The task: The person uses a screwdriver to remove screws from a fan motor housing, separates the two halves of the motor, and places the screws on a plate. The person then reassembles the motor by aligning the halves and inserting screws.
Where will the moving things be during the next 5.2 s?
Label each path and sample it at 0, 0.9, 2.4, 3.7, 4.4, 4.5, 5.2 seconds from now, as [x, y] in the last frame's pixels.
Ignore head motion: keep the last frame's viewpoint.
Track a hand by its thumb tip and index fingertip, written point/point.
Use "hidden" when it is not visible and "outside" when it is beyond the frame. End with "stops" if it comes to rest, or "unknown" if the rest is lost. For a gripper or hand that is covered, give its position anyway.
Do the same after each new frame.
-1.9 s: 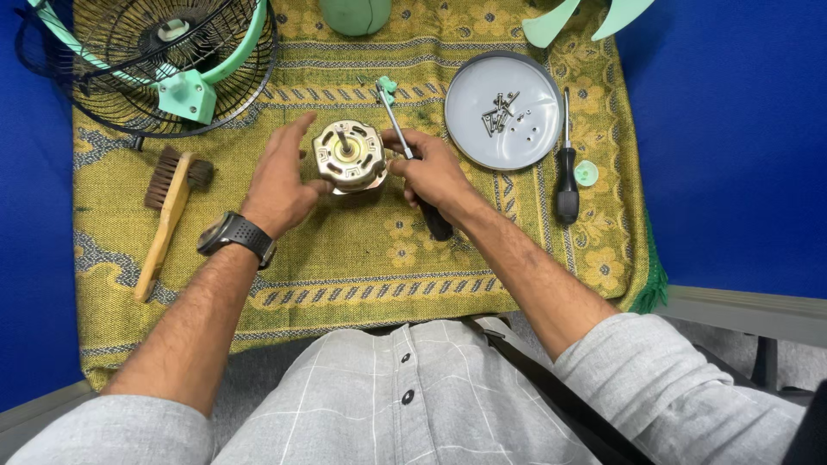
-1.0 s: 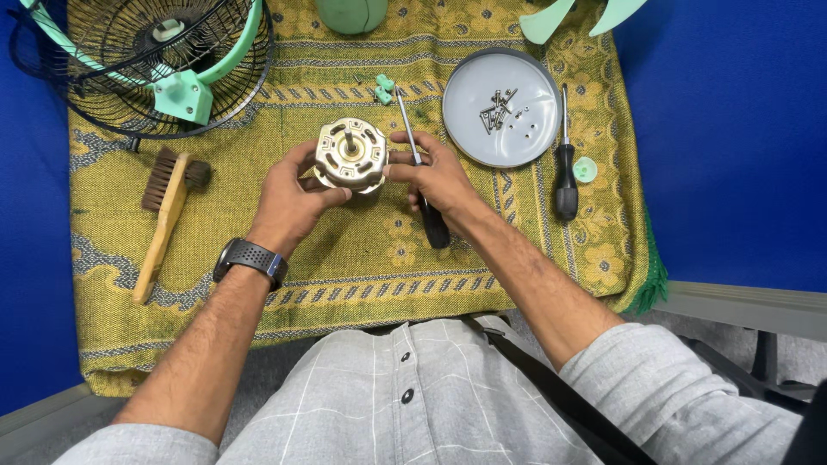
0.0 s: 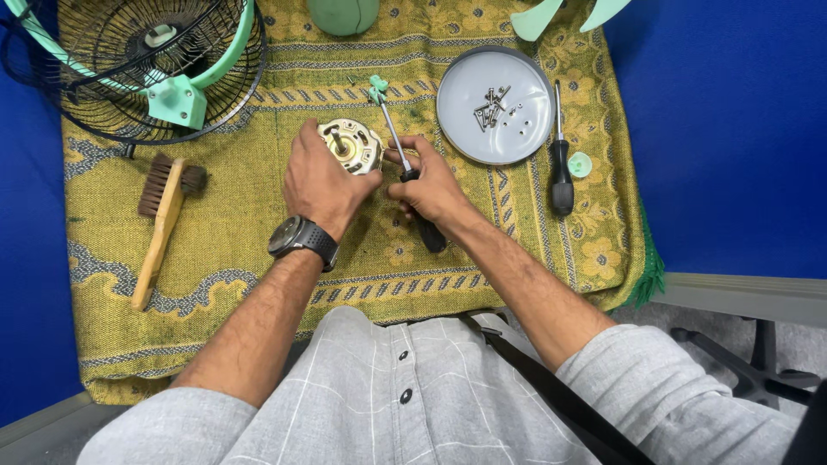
slotted metal motor end cover: [345, 147] [340, 126] [251, 193] stops
motor body with copper windings and shaft: [351, 158] [357, 167] [348, 156] [354, 154] [355, 158] [362, 164] [368, 161]
black-handled screwdriver: [410, 176] [415, 176] [422, 171] [428, 175] [413, 191] stops
left hand: [377, 174]/[311, 118] [376, 149]/[301, 90] [369, 187]/[311, 130] [386, 183]/[308, 118] [347, 167]/[301, 152] [354, 168]/[317, 157] [362, 164]/[320, 150]
right hand: [394, 196]/[401, 147] [393, 194]/[395, 152] [396, 182]/[398, 153] [401, 184]/[403, 157] [399, 146]/[397, 168] [393, 144]/[386, 180] [391, 148]/[388, 177]

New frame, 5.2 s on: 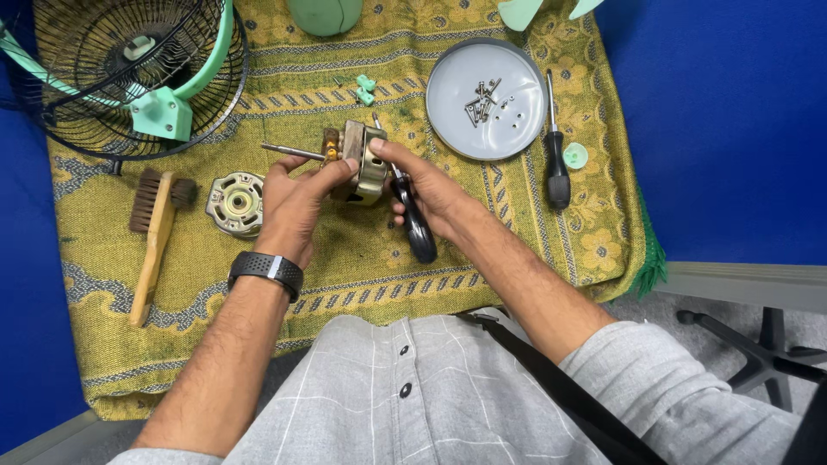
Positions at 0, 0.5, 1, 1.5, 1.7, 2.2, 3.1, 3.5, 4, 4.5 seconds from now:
slotted metal motor end cover: [239, 203] [239, 203] [239, 203] [262, 189] [259, 189] [251, 195] [251, 200] [227, 174] [296, 116] [290, 134]
motor body with copper windings and shaft: [357, 163] [333, 145] [347, 156] stops
black-handled screwdriver: [402, 189] [419, 190] [424, 189] [421, 191] [420, 192] [413, 201] [405, 207] [404, 219] [396, 207] [409, 206]
left hand: [350, 167]/[308, 154] [355, 171]/[296, 115] [353, 200]/[317, 116] [283, 227]/[261, 157] [286, 223]/[254, 159] [280, 224]/[243, 164] [281, 233]/[240, 165] [234, 151]/[212, 159] [341, 143]/[265, 71] [338, 161]/[266, 88]
right hand: [379, 148]/[379, 178] [396, 173]/[398, 177] [414, 181]/[410, 171] [407, 193]/[404, 196] [404, 199]/[404, 195] [400, 219]/[407, 206] [396, 222]/[397, 215] [398, 233]/[394, 228] [394, 224]/[389, 216] [402, 220]/[399, 214]

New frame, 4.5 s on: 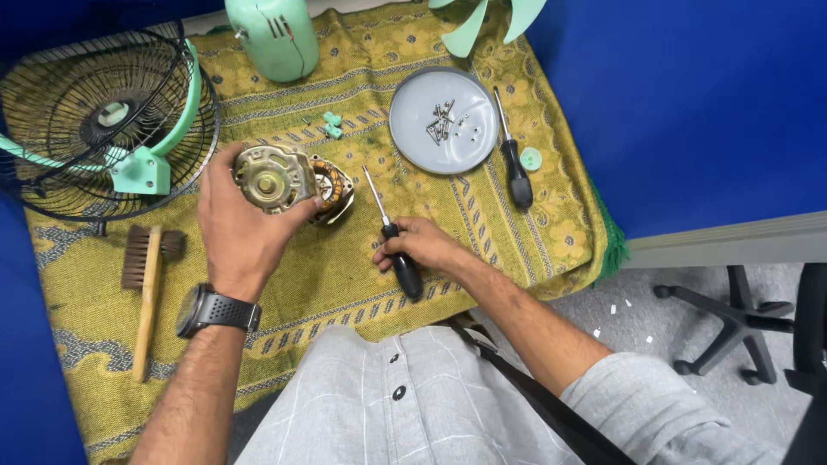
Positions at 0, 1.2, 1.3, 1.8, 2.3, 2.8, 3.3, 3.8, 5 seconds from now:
slotted metal motor end cover: [273, 178] [320, 183] stops
black-handled screwdriver: [390, 231] [390, 234] [390, 234] [392, 234] [392, 232] [392, 236] [393, 235] [392, 236] [385, 203]
left hand: [319, 198]/[243, 138] [346, 214]/[292, 150] [349, 218]/[293, 151] [343, 231]/[298, 152] [356, 214]/[296, 143] [348, 223]/[299, 143] [347, 219]/[302, 156] [347, 224]/[289, 153] [341, 230]/[299, 151]
right hand: [385, 245]/[381, 240] [387, 248]/[383, 244] [386, 248]/[383, 244] [387, 247]/[384, 243] [387, 247]/[385, 242] [386, 248]/[384, 247] [385, 248]/[385, 247] [387, 249]/[385, 248] [391, 218]/[377, 218]

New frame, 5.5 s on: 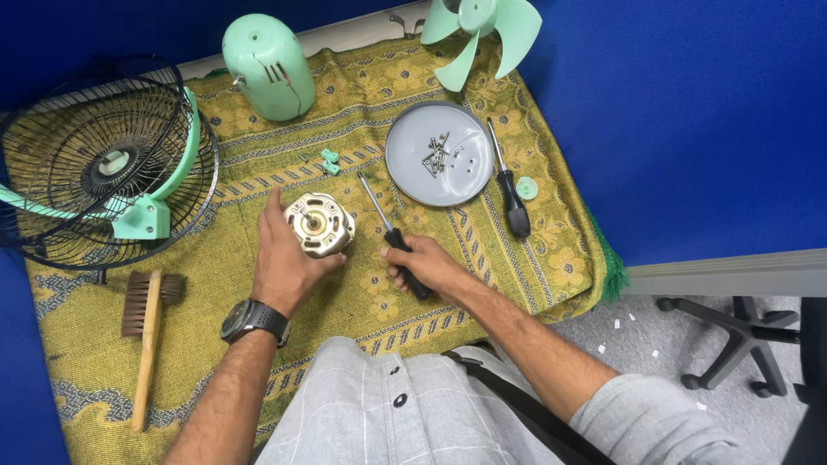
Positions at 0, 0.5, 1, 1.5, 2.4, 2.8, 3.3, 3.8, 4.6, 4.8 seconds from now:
slotted metal motor end cover: [315, 222] [314, 215] [318, 219] [316, 223] [298, 218] [303, 214] [309, 220] [306, 214] [300, 217] [300, 221]
motor body with copper windings and shaft: [324, 232] [322, 229] [322, 232] [320, 236] [299, 221] [307, 220] [311, 230] [310, 222] [304, 224] [303, 231]
black-handled screwdriver: [394, 236] [392, 233] [392, 235] [391, 226] [343, 181] [349, 208] [358, 219] [355, 221] [356, 214] [347, 209]
left hand: [344, 263]/[272, 190] [330, 257]/[277, 215] [329, 261]/[283, 201] [326, 269]/[276, 204] [315, 245]/[276, 177] [334, 250]/[285, 177] [334, 260]/[282, 194] [328, 253]/[290, 184] [327, 252]/[275, 190] [330, 256]/[277, 195]
right hand: [383, 252]/[388, 261] [388, 249]/[388, 258] [388, 252]/[389, 260] [381, 249]/[388, 254] [334, 207]/[325, 191] [347, 235]/[340, 203] [352, 242]/[354, 211] [348, 248]/[348, 214] [345, 233]/[349, 210] [337, 225]/[340, 209]

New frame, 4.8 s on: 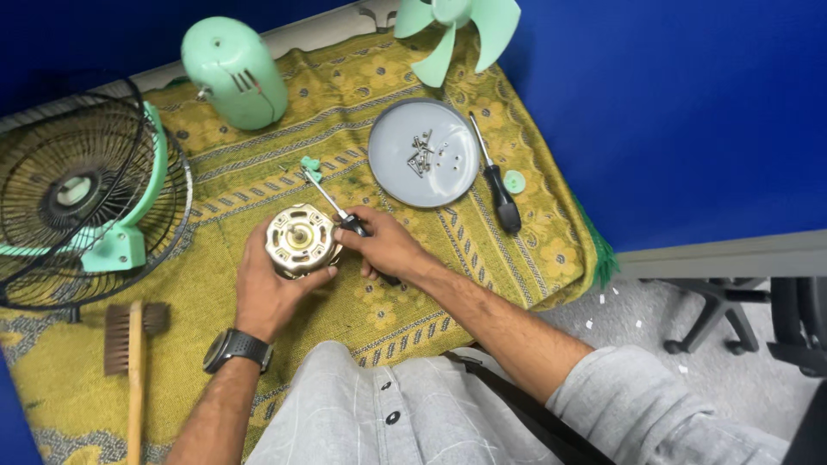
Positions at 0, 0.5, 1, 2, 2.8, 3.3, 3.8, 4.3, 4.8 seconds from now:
slotted metal motor end cover: [300, 238] [304, 245] [307, 243] [324, 244] [314, 247] [307, 244] stops
motor body with copper windings and shaft: [305, 251] [308, 258] [311, 254] [325, 255] [318, 257] stops
black-handled screwdriver: [346, 221] [325, 207] [336, 211] [363, 228] [338, 211] [348, 203] [360, 199] [368, 220] [369, 222]
left hand: [334, 272]/[273, 214] [334, 287]/[285, 217] [331, 281]/[285, 216] [340, 286]/[303, 209] [345, 285]/[287, 223] [330, 282]/[270, 233] [338, 284]/[268, 235] [334, 281]/[274, 232] [333, 283]/[271, 245]
right hand: [338, 238]/[339, 221] [343, 266]/[310, 211] [319, 246]/[321, 216] [355, 276]/[352, 219] [324, 253]/[324, 212] [335, 229]/[333, 204] [354, 231]/[348, 200] [360, 250]/[360, 217] [360, 254]/[360, 219]

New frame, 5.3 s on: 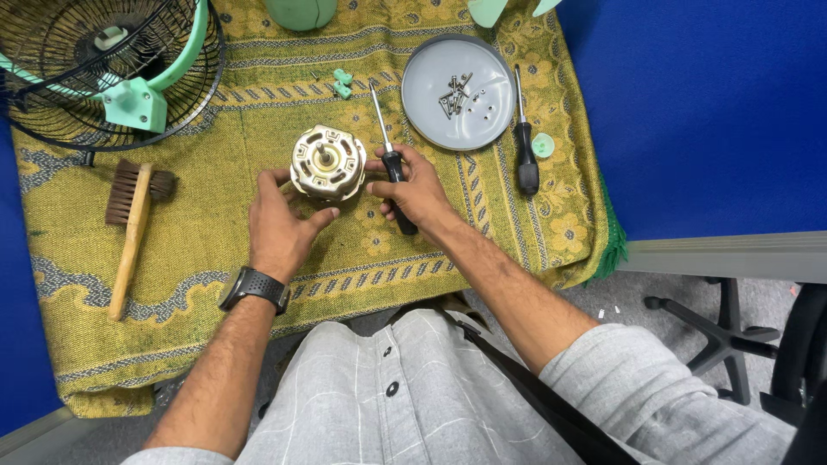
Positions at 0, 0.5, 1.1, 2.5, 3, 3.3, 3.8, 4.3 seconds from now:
slotted metal motor end cover: [326, 160] [326, 161] [326, 162] [322, 164] [319, 167] [320, 167] [314, 163] [279, 136]
motor body with copper windings and shaft: [329, 176] [328, 175] [329, 178] [332, 175] [330, 179] [330, 179] [326, 176] [309, 162]
black-handled screwdriver: [390, 156] [389, 159] [385, 158] [375, 160] [378, 164] [378, 164] [378, 163] [362, 147]
left hand: [337, 212]/[288, 175] [337, 209]/[288, 179] [348, 203]/[291, 150] [339, 207]/[298, 130] [336, 210]/[294, 134] [339, 208]/[293, 135] [339, 200]/[283, 132] [302, 162]/[266, 123]
right hand: [372, 190]/[381, 154] [368, 196]/[379, 156] [364, 185]/[376, 155] [358, 204]/[367, 161] [362, 203]/[368, 168] [362, 201]/[368, 167] [362, 203]/[368, 166] [346, 189]/[357, 155]

